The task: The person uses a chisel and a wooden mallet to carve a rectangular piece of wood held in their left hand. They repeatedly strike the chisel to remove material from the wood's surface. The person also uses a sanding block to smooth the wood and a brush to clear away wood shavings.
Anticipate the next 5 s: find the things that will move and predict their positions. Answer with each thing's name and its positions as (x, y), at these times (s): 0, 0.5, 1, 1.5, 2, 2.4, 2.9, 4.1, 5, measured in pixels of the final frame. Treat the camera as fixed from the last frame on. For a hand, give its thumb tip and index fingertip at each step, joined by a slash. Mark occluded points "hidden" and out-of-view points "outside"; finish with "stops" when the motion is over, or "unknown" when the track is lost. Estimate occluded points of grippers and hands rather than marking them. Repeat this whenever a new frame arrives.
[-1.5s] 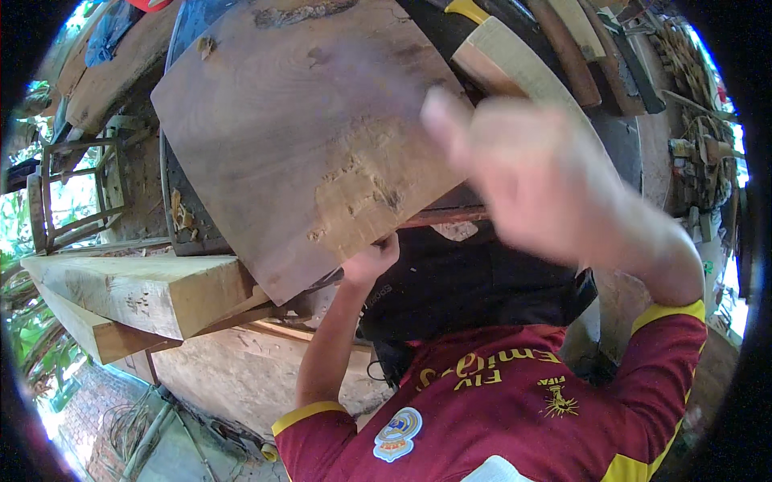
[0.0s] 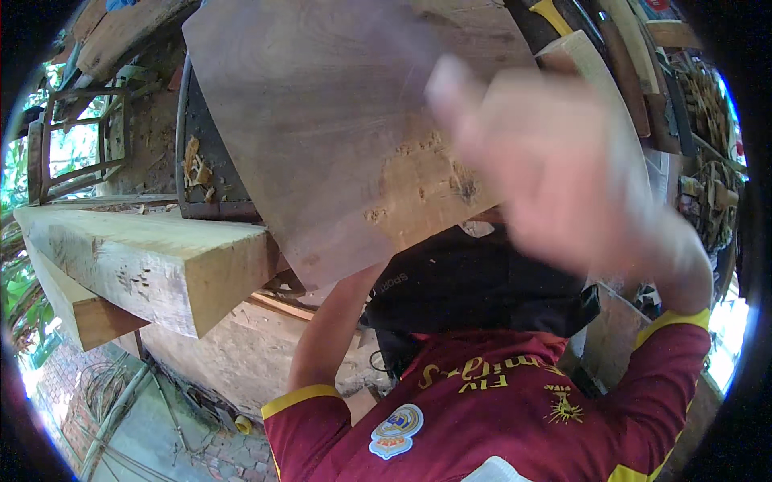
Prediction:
rolled purple sandpaper: (416, 54) (431, 50) (386, 73) (530, 67) (525, 72) (536, 68) (548, 84) (533, 88) (458, 253)
left hand: (409, 198)/(402, 181) (383, 194)/(396, 182) (397, 192)/(399, 177) (409, 200)/(407, 199) (407, 197)/(400, 202) (399, 194)/(397, 194) (399, 207)/(387, 196) (400, 207)/(385, 192) (406, 196)/(391, 178)
right hand: (488, 151)/(435, 110) (492, 157)/(431, 100) (454, 198)/(390, 150) (536, 153)/(509, 86) (552, 144)/(537, 91) (557, 131)/(550, 85) (557, 146)/(556, 102) (548, 176)/(537, 133) (536, 263)/(523, 233)

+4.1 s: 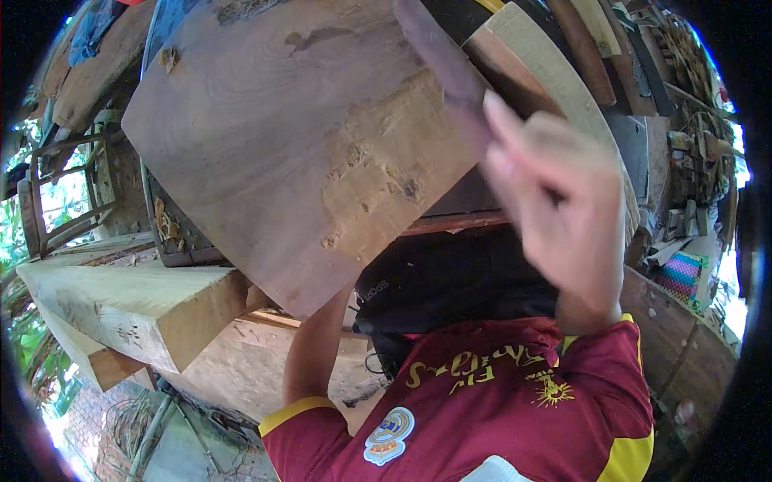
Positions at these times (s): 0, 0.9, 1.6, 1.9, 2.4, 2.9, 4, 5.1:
rolled purple sandpaper: (460, 87) (405, 269) (474, 167) (405, 162) (343, 309) (380, 259) (482, 123) (452, 209)
left hand: (377, 215)/(361, 202) (381, 203)/(364, 188) (384, 207)/(374, 190) (380, 208)/(369, 192) (385, 209)/(370, 187) (387, 210)/(373, 187) (380, 200)/(367, 186) (376, 213)/(354, 192)
right hand: (490, 177)/(469, 135) (491, 267)/(469, 241) (504, 218)/(489, 174) (438, 258)/(420, 196) (418, 317)/(388, 274) (454, 278)/(439, 237) (513, 200)/(513, 150) (497, 263)/(485, 219)

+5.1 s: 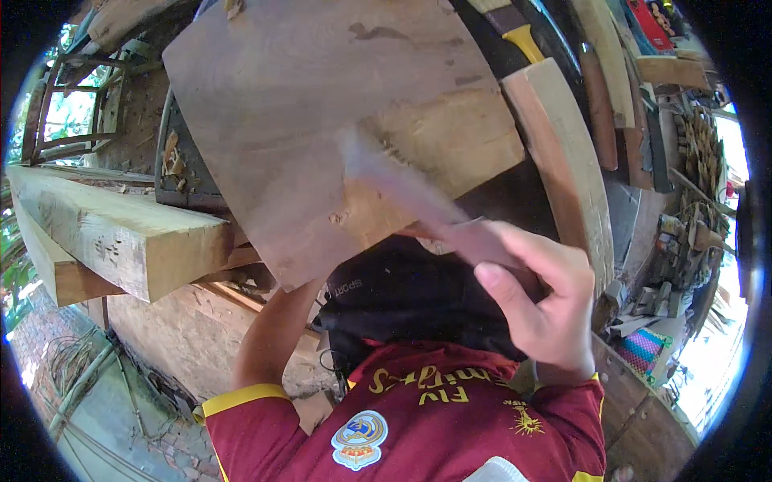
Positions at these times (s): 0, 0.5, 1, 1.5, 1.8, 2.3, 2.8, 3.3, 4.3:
rolled purple sandpaper: (449, 222) (466, 210) (513, 199) (516, 192) (488, 182) (517, 149) (515, 150) (465, 127) (456, 128)
right hand: (478, 280)/(477, 238) (520, 259)/(479, 228) (520, 258)/(531, 200) (537, 250)/(548, 177) (525, 246)/(513, 181) (538, 239)/(520, 171) (492, 222)/(492, 178) (476, 221)/(459, 176) (490, 200)/(481, 150)

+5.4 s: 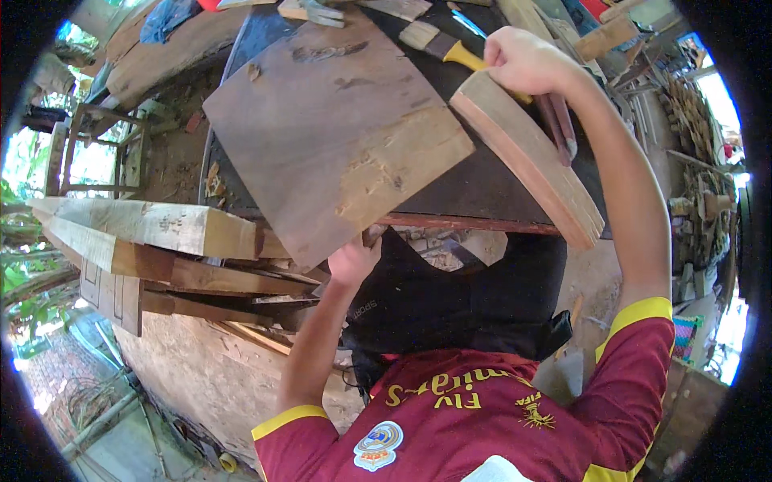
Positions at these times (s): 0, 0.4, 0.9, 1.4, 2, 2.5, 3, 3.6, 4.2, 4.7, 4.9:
yellow-handled brush: (462, 55) (382, 94) (424, 66) (488, 61) (517, 39) (488, 63) stops
curved wooden mallet block: (531, 154) (531, 154) (531, 154) (531, 154) (531, 154) (537, 153) (533, 160) (560, 203) (529, 210) stops
wooden-handled chisel: (368, 239) (374, 243) (353, 264) (355, 252) (353, 251) (353, 273) (393, 330) (412, 309) (341, 267) (451, 248) (461, 214)
left hand: (377, 232)/(362, 217) (380, 231)/(368, 214) (381, 235)/(368, 213) (374, 233)/(362, 218) (376, 236)/(364, 220) (396, 261)/(396, 237) (461, 336)/(470, 312) (487, 303)/(481, 286) (356, 267)/(331, 255) (543, 271)/(532, 251) (551, 254)/(535, 228)
right hand: (494, 69)/(499, 61) (445, 95)/(438, 69) (464, 68)/(455, 50) (496, 89)/(487, 70) (551, 59)/(545, 40) (554, 202)/(576, 156) (535, 199)/(573, 150) (544, 210)/(573, 172) (442, 208)/(461, 157) (567, 187)/(593, 151) (560, 197)/(582, 157)

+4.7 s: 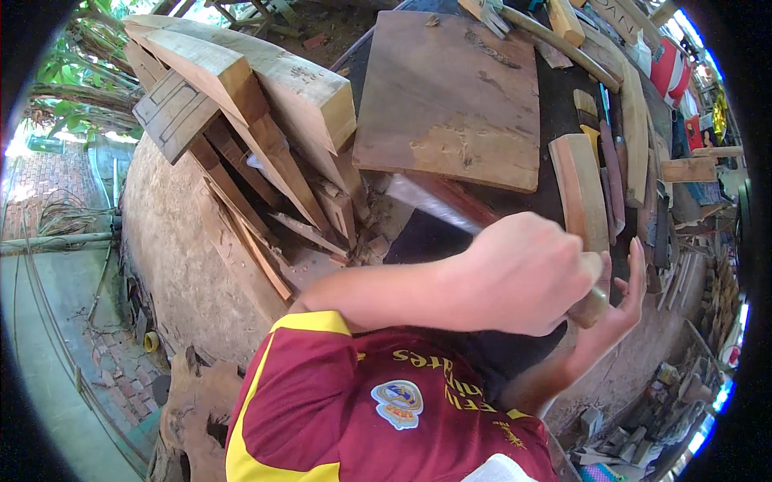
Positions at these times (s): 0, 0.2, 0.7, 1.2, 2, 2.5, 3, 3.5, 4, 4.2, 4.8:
curved wooden mallet block: (584, 205) (584, 205) (576, 168) (579, 182) (595, 263) (606, 231) (673, 336) (678, 293) (658, 329) (635, 264) (660, 348)
wooden-handled chisel: (495, 241) (515, 222) (516, 207) (506, 215) (533, 184) (538, 201) (536, 197) (527, 190) (531, 188) (530, 186) (523, 190)
left hand: (555, 302)/(556, 278) (567, 293)/(565, 264) (590, 280)/(575, 228) (573, 295)/(565, 257) (606, 252)/(587, 199) (578, 240)/(576, 211) (581, 230)/(576, 202) (583, 219)/(578, 195) (586, 217)/(579, 194) (586, 211)/(577, 193) (581, 212)/(571, 194)
right hand: (600, 257)/(634, 240) (590, 265)/(622, 244) (578, 265)/(601, 245) (572, 265)/(614, 247) (573, 269)/(602, 247) (603, 286)/(627, 256) (632, 342)/(680, 318) (614, 300)/(668, 305) (614, 305)/(654, 314) (585, 299)/(644, 308) (617, 318)/(650, 324)

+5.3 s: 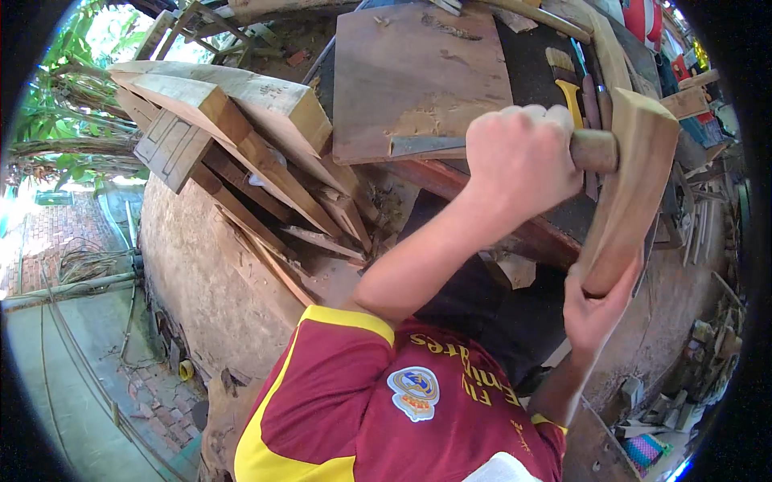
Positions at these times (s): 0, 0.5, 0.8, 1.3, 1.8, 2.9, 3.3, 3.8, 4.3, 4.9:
curved wooden mallet block: (630, 193) (683, 251) (648, 189) (670, 261) (633, 184) (671, 243) (652, 263) (669, 287) (656, 266) (657, 275)
wooden-handled chisel: (507, 147) (502, 143) (499, 147) (503, 142) (500, 140) (475, 141) (498, 174) (501, 162) (495, 156) (490, 161)
left hand: (562, 149)/(550, 136) (562, 141)/(548, 130) (563, 146)/(549, 131) (566, 148)/(552, 134) (562, 145)/(548, 133) (537, 145)/(523, 133) (560, 192)/(555, 176) (562, 179)/(557, 161) (555, 169)/(545, 154) (552, 174)/(541, 160)
right hand: (595, 260)/(649, 243) (630, 267)/(675, 272) (599, 251)/(656, 242) (620, 250)/(666, 249) (589, 254)/(643, 234) (621, 256)/(664, 254) (605, 265)/(650, 259) (628, 277)/(672, 271) (602, 264)/(654, 262) (613, 267)/(665, 271)

